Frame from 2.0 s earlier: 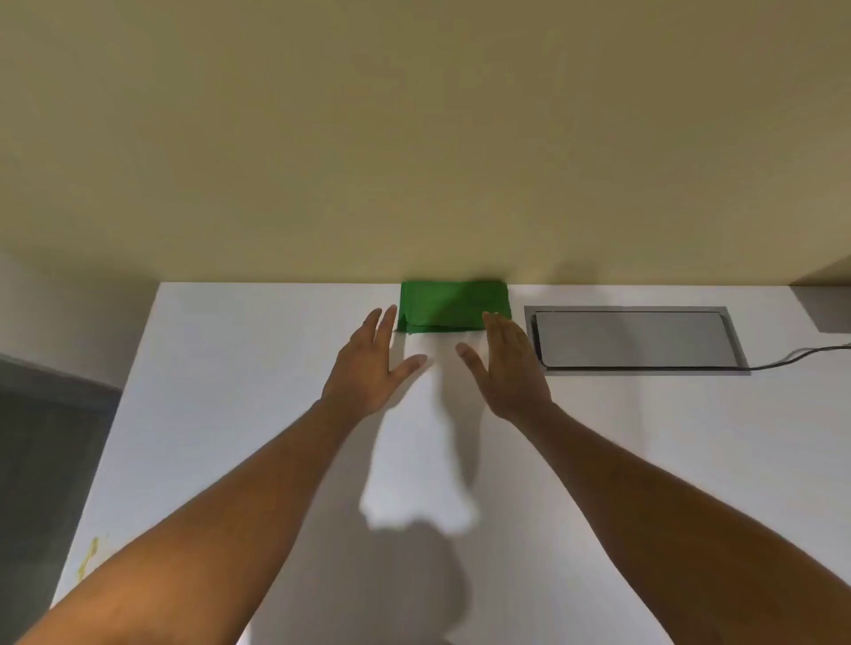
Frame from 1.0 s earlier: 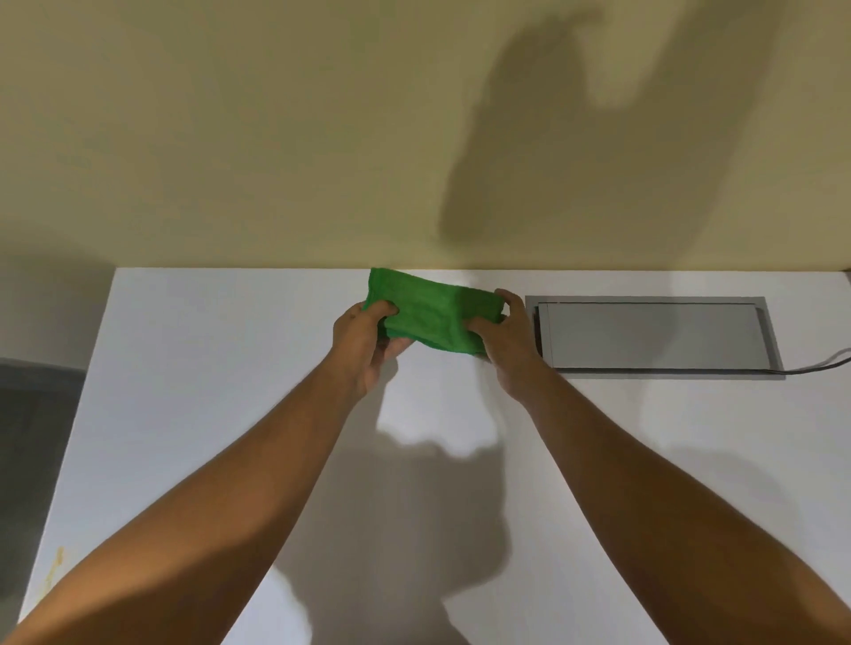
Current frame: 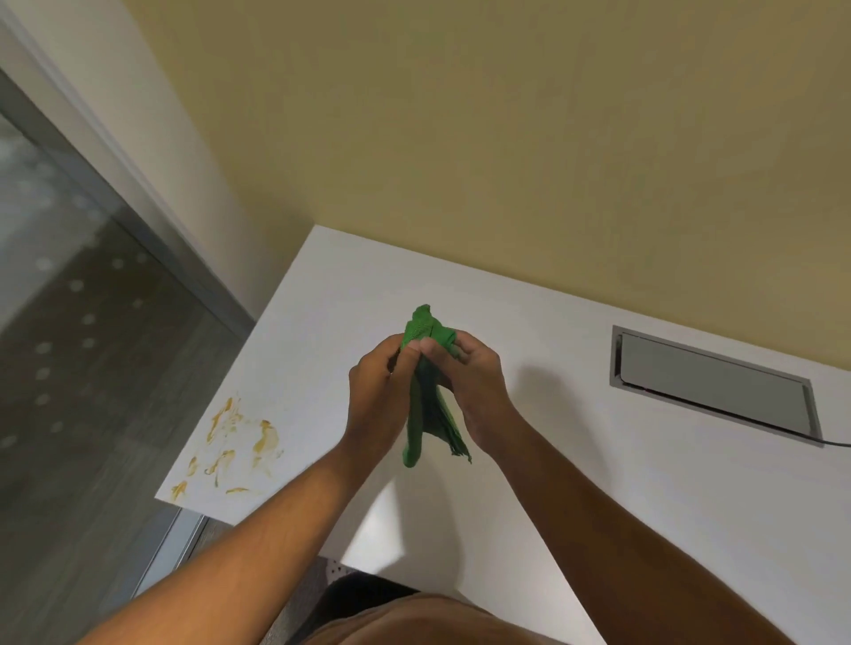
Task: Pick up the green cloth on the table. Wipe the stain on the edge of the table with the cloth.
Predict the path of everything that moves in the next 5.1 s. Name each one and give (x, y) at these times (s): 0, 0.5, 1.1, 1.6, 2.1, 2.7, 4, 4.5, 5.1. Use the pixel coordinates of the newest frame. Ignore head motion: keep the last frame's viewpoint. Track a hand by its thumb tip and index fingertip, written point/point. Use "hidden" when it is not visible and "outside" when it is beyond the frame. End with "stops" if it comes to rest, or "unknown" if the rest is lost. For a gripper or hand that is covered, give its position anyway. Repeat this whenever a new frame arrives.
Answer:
green cloth: (431, 379) (359, 357) (339, 431) (251, 426) (259, 422) (255, 452) (211, 469) (210, 471) (225, 443)
left hand: (417, 343)/(432, 363) (294, 341)/(309, 328) (262, 412)/(283, 418) (205, 377)/(227, 366) (329, 538)/(317, 502) (391, 543)/(370, 499) (374, 527)/(356, 478) stops
right hand: (426, 342)/(423, 338) (414, 328)/(406, 316) (335, 495)/(326, 479) (273, 449)/(264, 442) (220, 457)/(212, 412) (228, 476)/(209, 442) (171, 504)/(152, 458) (187, 509)/(155, 474) (183, 469)/(167, 429)

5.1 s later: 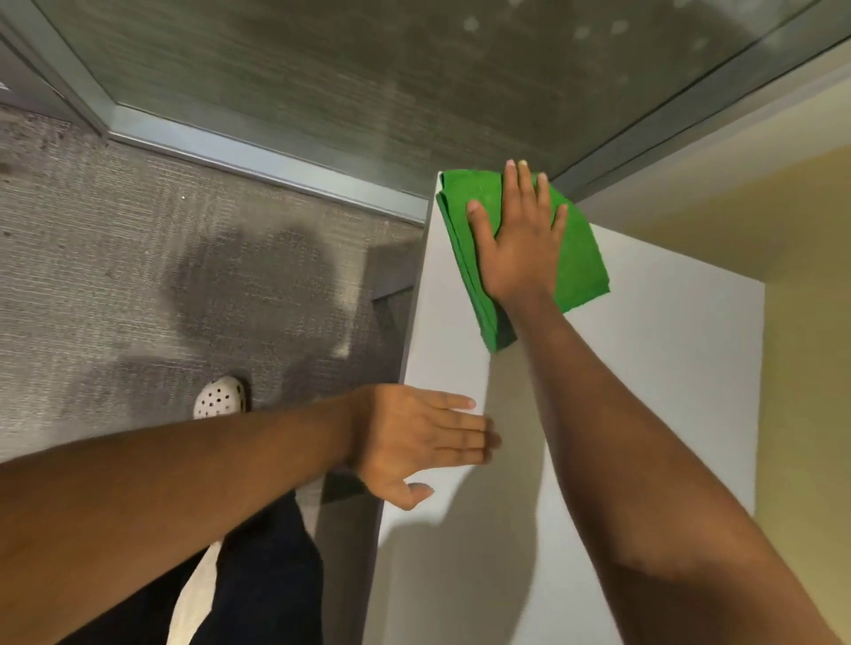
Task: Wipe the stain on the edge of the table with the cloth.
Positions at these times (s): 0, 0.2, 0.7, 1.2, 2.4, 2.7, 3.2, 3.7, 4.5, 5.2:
green cloth: (520, 250) (509, 273) (510, 306) (499, 268) (509, 242) (483, 317) (471, 320) (508, 259) (462, 271) (457, 221)
left hand: (430, 473)/(488, 436) (440, 468)/(491, 425) (458, 389)/(408, 329) (456, 396)/(398, 330) (454, 395)/(382, 339) (455, 397)/(377, 337) (458, 405)/(374, 341) (459, 396)/(379, 334) (455, 400)/(471, 381) (467, 424)/(466, 375)
right hand: (480, 203)/(519, 167) (456, 252)/(489, 200) (452, 277)/(498, 223) (446, 229)/(490, 188) (468, 198)/(497, 161) (431, 312)/(432, 256) (412, 310)/(426, 251) (468, 216)/(487, 171) (431, 304)/(409, 279) (415, 213)/(426, 202)

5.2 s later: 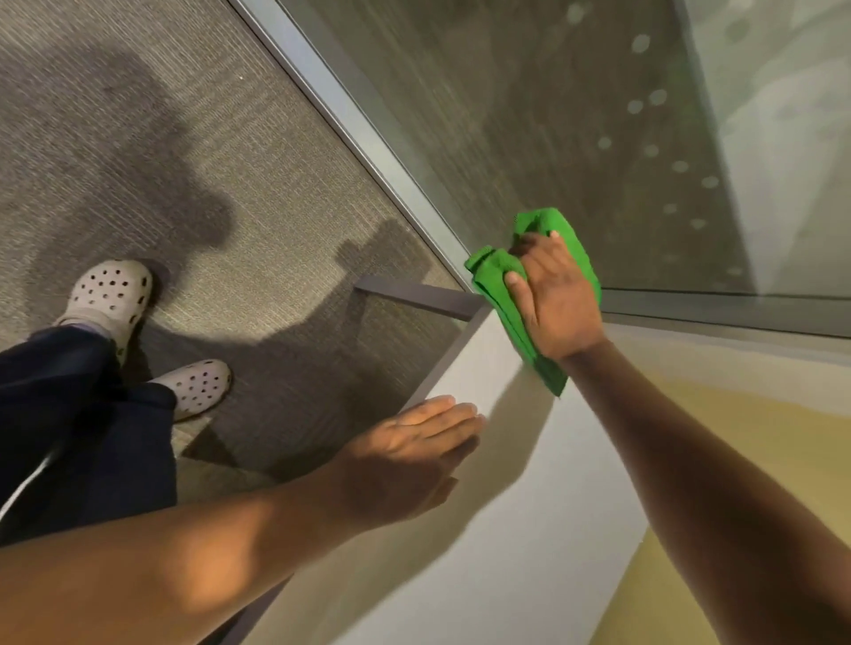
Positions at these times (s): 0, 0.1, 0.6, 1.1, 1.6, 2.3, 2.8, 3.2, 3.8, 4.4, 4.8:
green cloth: (539, 293) (528, 309) (530, 342) (536, 300) (534, 292) (546, 290) (515, 343) (523, 322) (557, 337) (509, 319) (481, 366)
left hand: (452, 471)/(474, 426) (451, 477)/(475, 425) (446, 472)/(473, 424) (446, 479)/(475, 424) (445, 477)/(473, 422) (445, 475)/(471, 423) (449, 481)/(468, 421) (451, 480)/(470, 422) (449, 479)/(472, 421) (448, 469)/(470, 417) (422, 534)/(459, 470)
right hand: (513, 265)/(517, 258) (487, 304)/(492, 286) (498, 363)/(498, 317) (501, 275)/(510, 275) (551, 235)/(536, 259) (570, 244)/(558, 267) (479, 324)/(481, 285) (487, 294)/(494, 282) (562, 290)/(557, 292) (468, 296)/(472, 272) (437, 387)/(436, 361)

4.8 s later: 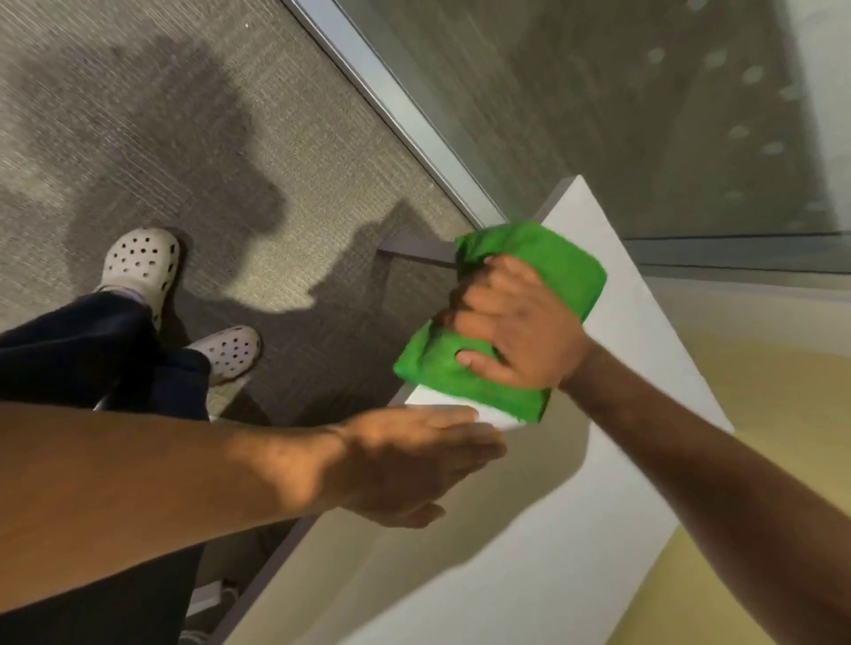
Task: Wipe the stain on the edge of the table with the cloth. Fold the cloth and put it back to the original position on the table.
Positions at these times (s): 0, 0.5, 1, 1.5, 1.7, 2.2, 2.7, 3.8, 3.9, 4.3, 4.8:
green cloth: (505, 319) (494, 330) (562, 298) (591, 315) (561, 312) (590, 327) (579, 304) (563, 350) (580, 349) (618, 393) (587, 401)
left hand: (443, 496)/(483, 431) (424, 515)/(489, 457) (452, 495)/(498, 437) (446, 489)/(484, 437) (440, 491)/(481, 442) (447, 490)/(489, 444) (447, 490)/(487, 440) (485, 284)/(500, 294) (506, 282)/(524, 290) (697, 304)/(664, 312) (631, 327)/(644, 332)
right hand: (455, 342)/(455, 315) (446, 354)/(446, 322) (534, 270)/(590, 237) (575, 269)/(623, 249) (513, 302)/(553, 242) (567, 293)/(607, 267) (551, 257)/(601, 235) (484, 437)/(494, 433) (520, 432)/(521, 417) (682, 470)/(676, 446) (624, 472)/(629, 462)

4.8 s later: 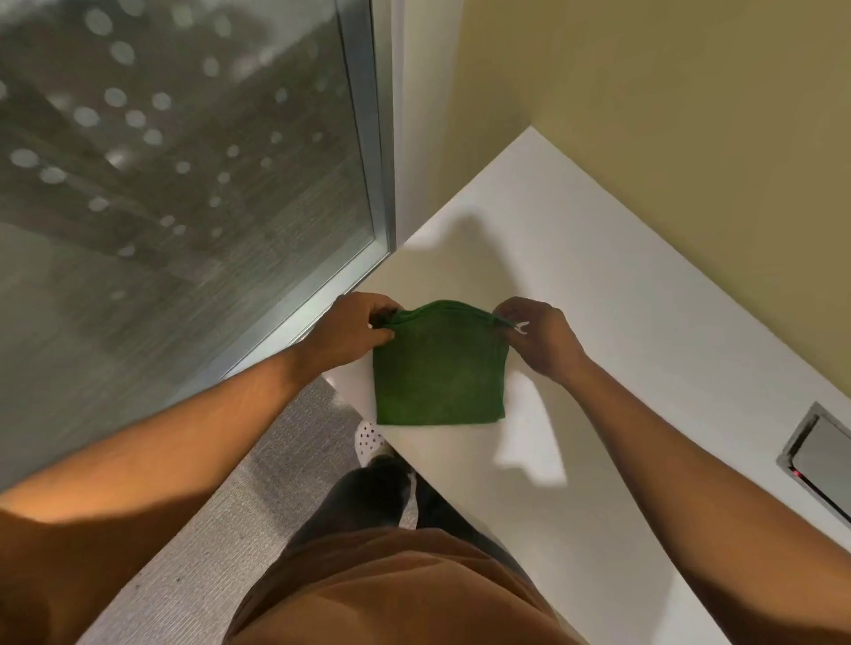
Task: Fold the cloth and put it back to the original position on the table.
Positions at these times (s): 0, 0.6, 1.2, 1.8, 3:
green cloth: (440, 364) (445, 393) (456, 393) (614, 411) (784, 363)
left hand: (389, 333)/(398, 312) (387, 410)/(379, 412) (422, 378)/(416, 368) (568, 374)/(568, 350) (754, 350)/(751, 337)
right hand: (502, 329)/(495, 323) (505, 405)/(502, 405) (487, 405)/(496, 394) (665, 432)/(660, 413) (809, 391)/(812, 382)

